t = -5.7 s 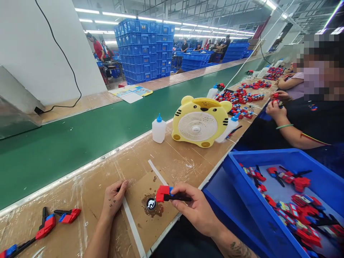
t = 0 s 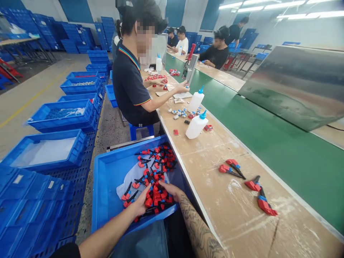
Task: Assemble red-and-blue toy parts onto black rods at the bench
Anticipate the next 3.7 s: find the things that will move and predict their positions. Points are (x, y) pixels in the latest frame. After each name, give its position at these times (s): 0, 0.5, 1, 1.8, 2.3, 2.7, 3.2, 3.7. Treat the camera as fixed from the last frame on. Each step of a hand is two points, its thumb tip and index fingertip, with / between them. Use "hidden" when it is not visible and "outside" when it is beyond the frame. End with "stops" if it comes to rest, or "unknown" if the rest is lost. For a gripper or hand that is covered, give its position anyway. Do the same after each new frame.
large bunch of red-and-blue rod parts: (155, 195) (152, 201) (147, 201) (150, 172) (238, 183) (253, 182) (255, 189) (255, 189)
red-and-blue toy part on black rod: hidden hidden hidden hidden hidden hidden (241, 205) (218, 172)
left hand: (152, 184)/(160, 191) (151, 188)/(157, 194) (148, 188)/(154, 193) (148, 165)/(155, 165) (248, 176)/(248, 172) (263, 191)/(263, 179) (228, 204)/(230, 197) (134, 211)/(136, 200)
right hand: (158, 181)/(156, 188) (151, 189)/(154, 190) (148, 185)/(153, 192) (149, 156)/(158, 161) (258, 175)/(250, 175) (288, 186)/(276, 181) outside/(306, 247) (180, 214)/(173, 210)

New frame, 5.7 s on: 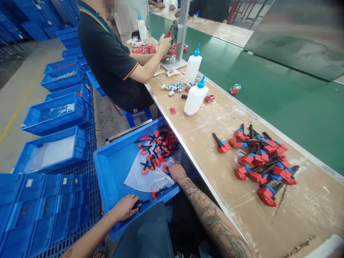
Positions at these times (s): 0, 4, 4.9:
handful of red-and-blue rod parts: (138, 205) hidden (251, 145)
handful of red-and-blue rod parts: (167, 168) (299, 182) hidden
small red, blue and silver toy body: (235, 90) (235, 90) (306, 124)
right hand: (168, 173)/(169, 169) (302, 190)/(299, 174) (318, 126)/(325, 124)

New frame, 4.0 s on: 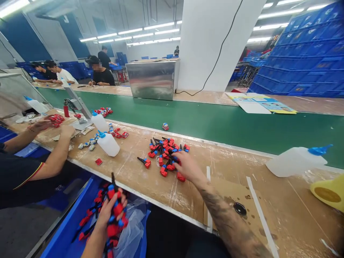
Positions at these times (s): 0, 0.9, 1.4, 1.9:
small red, blue and silver toy body: (166, 127) (173, 126) (218, 133) (329, 224)
red-and-blue toy part on black rod: hidden hidden (151, 138) (255, 218)
right hand: (176, 164)/(172, 156) (172, 127)/(174, 125) (213, 137)/(211, 132) (308, 231)/(299, 208)

